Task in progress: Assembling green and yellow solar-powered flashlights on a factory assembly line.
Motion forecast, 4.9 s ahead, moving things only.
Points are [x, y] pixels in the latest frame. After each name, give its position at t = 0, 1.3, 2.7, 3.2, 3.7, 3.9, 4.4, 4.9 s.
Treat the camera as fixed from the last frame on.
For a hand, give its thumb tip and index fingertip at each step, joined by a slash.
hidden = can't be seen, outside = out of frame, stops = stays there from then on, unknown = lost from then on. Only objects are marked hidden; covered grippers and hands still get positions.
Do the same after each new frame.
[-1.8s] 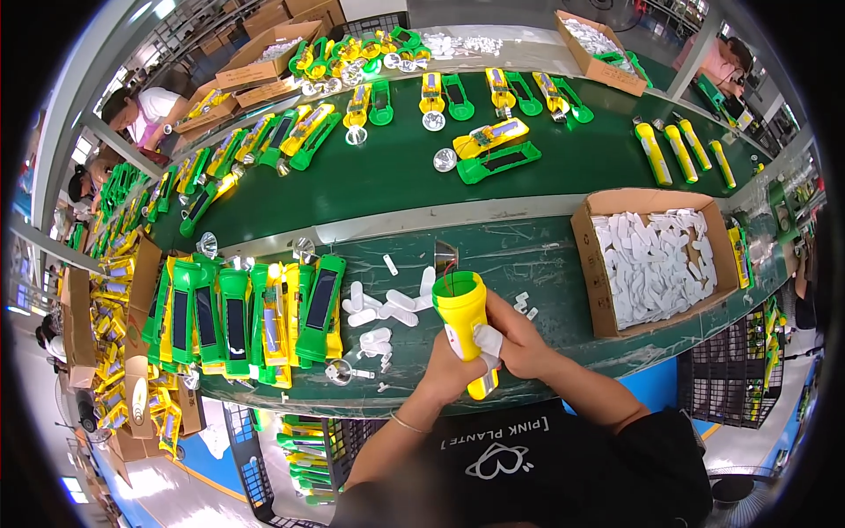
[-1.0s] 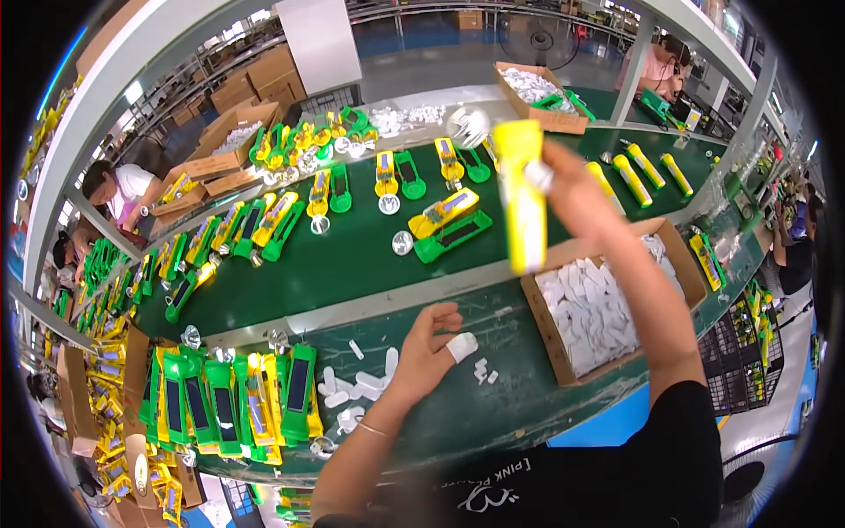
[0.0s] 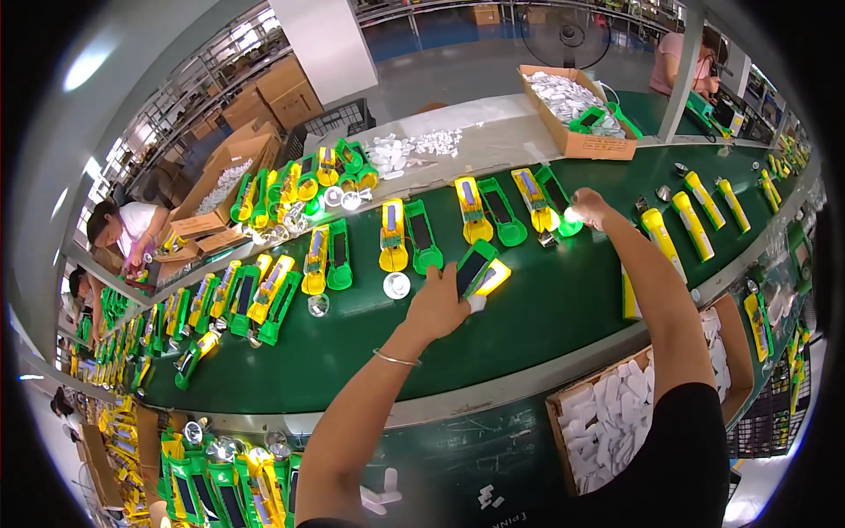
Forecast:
open green and yellow flashlight: [478, 273] [469, 286] outside outside hidden hidden hidden hidden
open green and yellow flashlight: [545, 199] [531, 194] outside outside hidden hidden hidden hidden
open green and yellow flashlight: [487, 211] [487, 211] [487, 211] [487, 211] [487, 211] [487, 211] [487, 211] [504, 203]
open green and yellow flashlight: [407, 236] [407, 236] [407, 236] [407, 236] [407, 236] [407, 236] [407, 236] [423, 224]
left hand: [467, 300]/[452, 268] [470, 313]/[453, 292] outside outside outside outside [451, 289]/[436, 263] [450, 218]/[430, 196]
right hand: [565, 210]/[573, 209] [531, 196]/[542, 181] outside outside outside outside [529, 215]/[541, 213] [512, 209]/[522, 194]

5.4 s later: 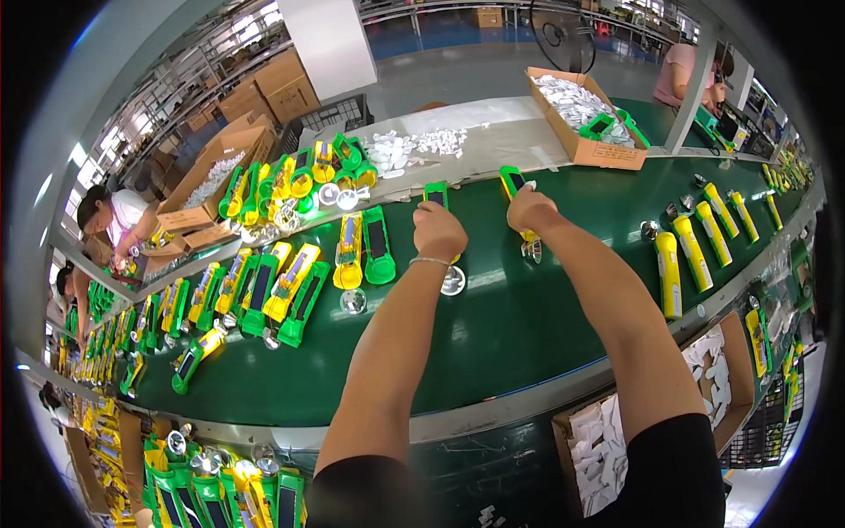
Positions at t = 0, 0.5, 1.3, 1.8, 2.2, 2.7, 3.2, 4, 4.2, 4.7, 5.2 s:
open green and yellow flashlight: [520, 201] [456, 215] outside outside outside hidden hidden hidden hidden hidden hidden
open green and yellow flashlight: [436, 214] [353, 275] outside outside outside hidden hidden hidden hidden hidden hidden
open green and yellow flashlight: [363, 247] [363, 247] [363, 247] [363, 247] [363, 247] [363, 247] [384, 248] [382, 241] [377, 243] [382, 240] [389, 239]
open green and yellow flashlight: [298, 290] [298, 290] [298, 290] [298, 290] [298, 290] [298, 290] [317, 283] [336, 255] [337, 256] [300, 267] [313, 243]
open green and yellow flashlight: [261, 289] [261, 289] [261, 289] [261, 289] [261, 289] [261, 289] [261, 289] [261, 289] [261, 289] [261, 289] [299, 279]
left hand: [453, 229]/[419, 205] [355, 328]/[330, 305] outside outside outside outside [332, 313]/[324, 302] [335, 273]/[326, 266] [339, 279]/[322, 265] [292, 298]/[279, 277] [306, 273]/[289, 255]
right hand: [513, 222]/[532, 191] [479, 243]/[481, 204] outside outside outside [230, 484]/[206, 475] [398, 245]/[418, 228] [379, 260]/[392, 226] [374, 260]/[386, 223] [380, 247]/[393, 218] [375, 253]/[401, 216]

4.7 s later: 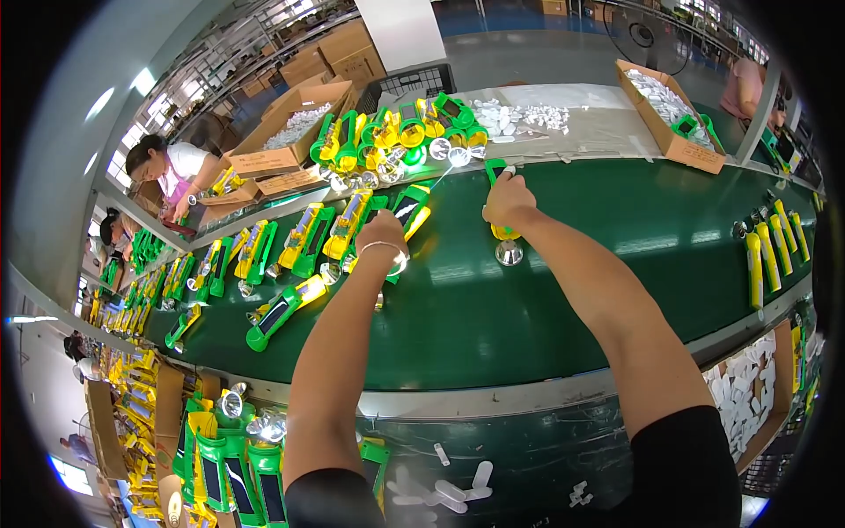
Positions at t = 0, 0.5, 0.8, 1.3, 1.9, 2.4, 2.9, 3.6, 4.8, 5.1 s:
open green and yellow flashlight: [502, 198] [509, 198] [463, 214] [455, 229] [240, 448] outside outside outside hidden hidden
open green and yellow flashlight: [407, 216] [424, 193] [418, 191] [424, 218] [229, 414] outside outside outside hidden hidden
open green and yellow flashlight: [371, 227] [407, 227] [402, 223] [399, 239] [218, 474] outside outside outside hidden hidden
left hand: [397, 247]/[383, 224] [416, 223]/[397, 202] [415, 225]/[395, 208] [429, 233]/[407, 225] [217, 425]/[206, 413] outside outside outside outside outside
right hand: [496, 205]/[510, 179] [491, 210]/[517, 178] [440, 221]/[477, 194] [429, 240]/[469, 206] [220, 447]/[204, 386] outside outside outside outside [446, 353]/[427, 340]

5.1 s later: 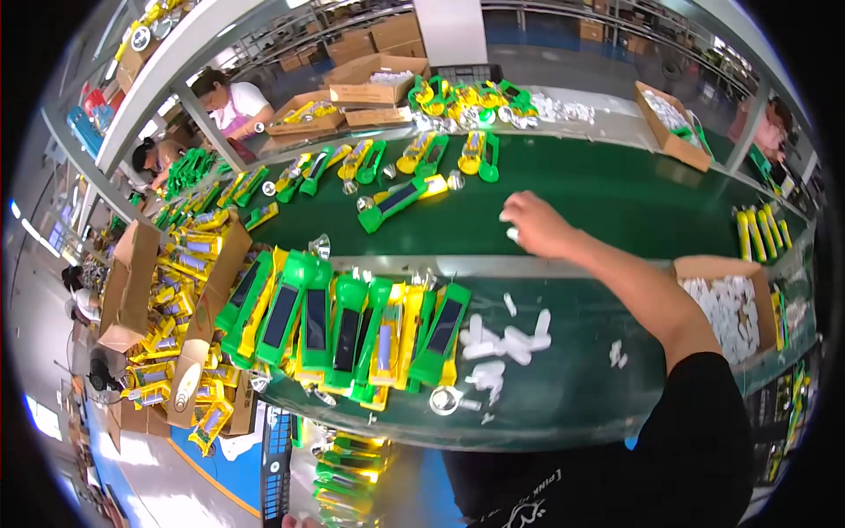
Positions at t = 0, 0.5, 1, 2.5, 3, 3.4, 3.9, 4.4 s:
green and yellow solar flashlight: [479, 154] [487, 163] [587, 247] [467, 268] [515, 305] [535, 327] [543, 329] [546, 332]
small white plastic piece: hidden hidden hidden hidden hidden [561, 324] [539, 322] [543, 323]
left hand: [305, 512]/[296, 514] [432, 390]/[422, 371] [555, 346]/[550, 335] [425, 273]/[450, 245] [471, 303]/[502, 286] [538, 353]/[533, 319] [564, 357]/[551, 323] [567, 365]/[557, 333]
right hand: [519, 232]/[508, 219] [483, 160]/[475, 159] [597, 270]/[582, 244] [484, 384]/[480, 344] [547, 351]/[545, 326] [571, 324]/[563, 308] [550, 329]/[549, 315] [557, 328]/[557, 313]

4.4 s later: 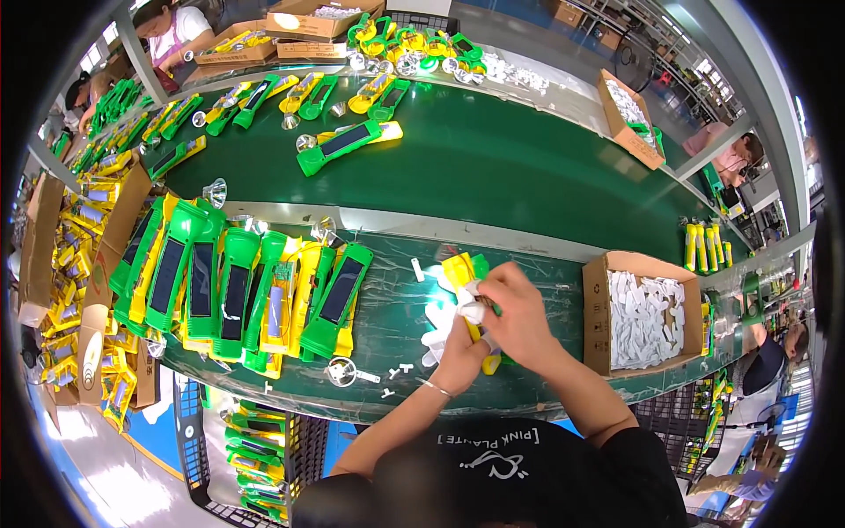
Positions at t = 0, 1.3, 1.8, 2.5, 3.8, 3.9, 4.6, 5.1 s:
green and yellow solar flashlight: [471, 306] [474, 295] [463, 299] [496, 352] [498, 341] [504, 346] stops
left hand: [489, 341]/[480, 306] [481, 333]/[481, 289] [483, 323]/[471, 298] [500, 385]/[496, 350] [516, 373]/[513, 344] [520, 382]/[519, 350] [514, 384]/[511, 347] [517, 377]/[514, 347]
right hand: [482, 303]/[484, 287] [483, 327]/[495, 292] [478, 340]/[485, 305] [511, 347]/[500, 307] [520, 347]/[524, 342] [518, 349]/[521, 341] [520, 356]/[540, 335] [516, 337]/[508, 302]

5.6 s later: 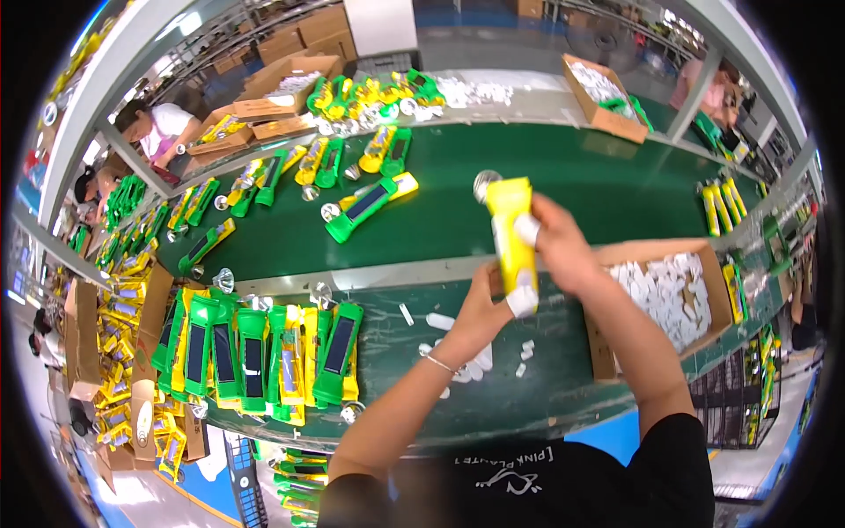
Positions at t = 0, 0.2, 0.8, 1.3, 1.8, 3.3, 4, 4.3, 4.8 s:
green and yellow solar flashlight: [515, 242] [552, 186] [572, 199] stops
open green and yellow flashlight: [370, 205] [370, 205] [371, 203] [432, 255] [412, 275] [386, 328] [447, 330] stops
small white plastic piece: hidden hidden hidden hidden hidden [439, 306] [450, 324] [454, 332] [447, 328]
left hand: [529, 291]/[506, 261] [450, 248]/[434, 224] [390, 225]/[390, 225] [427, 255]/[454, 245] [403, 274]/[423, 249] [395, 345]/[389, 316] [477, 351]/[450, 312] stops
right hand: [519, 220]/[506, 204] [549, 170]/[547, 166] [399, 203]/[377, 189] [459, 249]/[454, 226] [460, 285]/[464, 252] [450, 320]/[443, 311] [462, 327]/[455, 310] [466, 340]/[458, 330] [458, 333]/[459, 317]

